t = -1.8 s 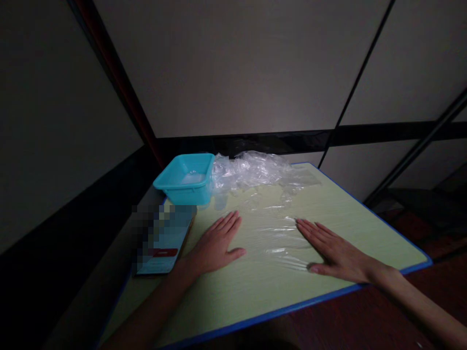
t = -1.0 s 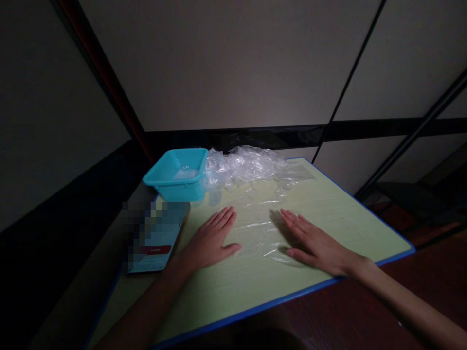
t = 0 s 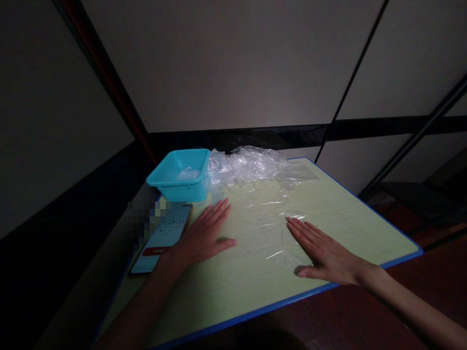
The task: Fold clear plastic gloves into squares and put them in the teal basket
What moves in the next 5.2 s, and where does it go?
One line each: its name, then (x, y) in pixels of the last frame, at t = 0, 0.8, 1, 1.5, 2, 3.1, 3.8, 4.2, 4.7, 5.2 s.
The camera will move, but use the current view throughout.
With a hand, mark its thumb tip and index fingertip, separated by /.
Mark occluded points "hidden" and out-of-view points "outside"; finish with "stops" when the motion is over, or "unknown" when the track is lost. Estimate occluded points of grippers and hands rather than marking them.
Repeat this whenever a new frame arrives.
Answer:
left hand: (237, 241)/(234, 207) (254, 244)/(248, 216) (245, 243)/(238, 216) (238, 239)/(232, 211) (246, 245)/(241, 220) (246, 247)/(240, 220) (246, 251)/(240, 220) (241, 248)/(234, 219) (236, 246)/(230, 218) (232, 243)/(226, 218)

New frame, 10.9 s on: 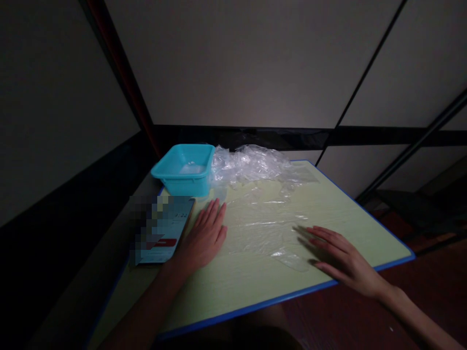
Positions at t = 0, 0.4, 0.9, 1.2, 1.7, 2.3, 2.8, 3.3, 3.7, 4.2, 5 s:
left hand: (223, 227)/(227, 207) (233, 230)/(245, 218) (241, 241)/(254, 237) (242, 243)/(253, 239) (244, 244)/(257, 233) (258, 260)/(273, 248) (262, 274)/(276, 252) (263, 276)/(276, 252) stops
right hand: (318, 262)/(307, 240) (331, 277)/(312, 271) (321, 279)/(304, 273) (318, 277)/(299, 272) (302, 236)/(288, 233) (291, 225)/(281, 216) (290, 269)/(277, 244) (288, 272)/(275, 244) (288, 273)/(276, 245) (288, 272)/(275, 239) (283, 269)/(276, 228)

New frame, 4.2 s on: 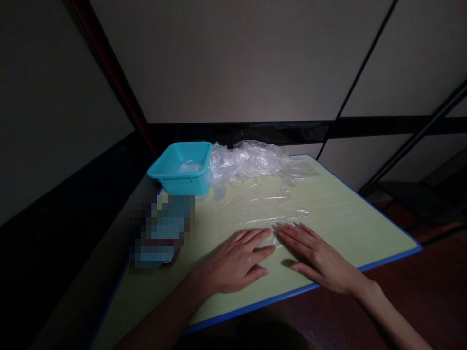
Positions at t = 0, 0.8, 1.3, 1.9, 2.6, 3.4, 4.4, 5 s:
left hand: (265, 274)/(277, 251) (267, 276)/(277, 250) (280, 284)/(287, 243) (279, 295)/(285, 250) (280, 295)/(285, 251) (278, 293)/(284, 251) (276, 282)/(270, 271) (275, 281)/(270, 271)
right hand: (290, 268)/(276, 235) (285, 265)/(277, 225) (284, 265)/(276, 225) (285, 264)/(276, 225) (286, 250)/(284, 216) (286, 251)/(281, 220) (286, 249)/(283, 218) (287, 248)/(282, 222)

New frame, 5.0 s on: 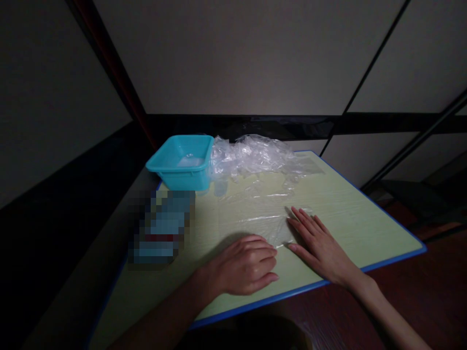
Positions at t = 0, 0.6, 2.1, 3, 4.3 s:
left hand: (277, 279)/(273, 269) (270, 262)/(271, 264) (272, 268)/(276, 268) stops
right hand: (290, 246)/(285, 220) (294, 240)/(293, 215) (293, 242)/(289, 223) (296, 239)/(290, 223) (301, 235)/(294, 220)

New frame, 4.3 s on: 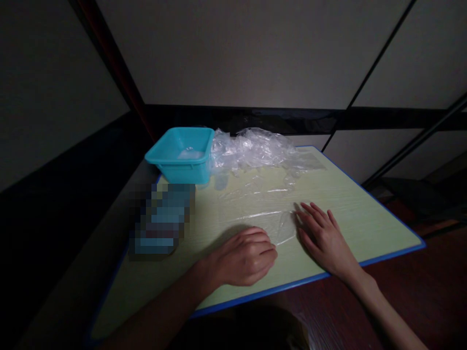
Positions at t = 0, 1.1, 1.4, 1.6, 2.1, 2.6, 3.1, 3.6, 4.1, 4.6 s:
left hand: (273, 261)/(273, 265) (271, 261)/(270, 265) (270, 261)/(266, 265) (270, 261)/(266, 266) (267, 250)/(272, 253) (230, 209)/(238, 210) (229, 204)/(238, 197) (224, 202)/(231, 194) stops

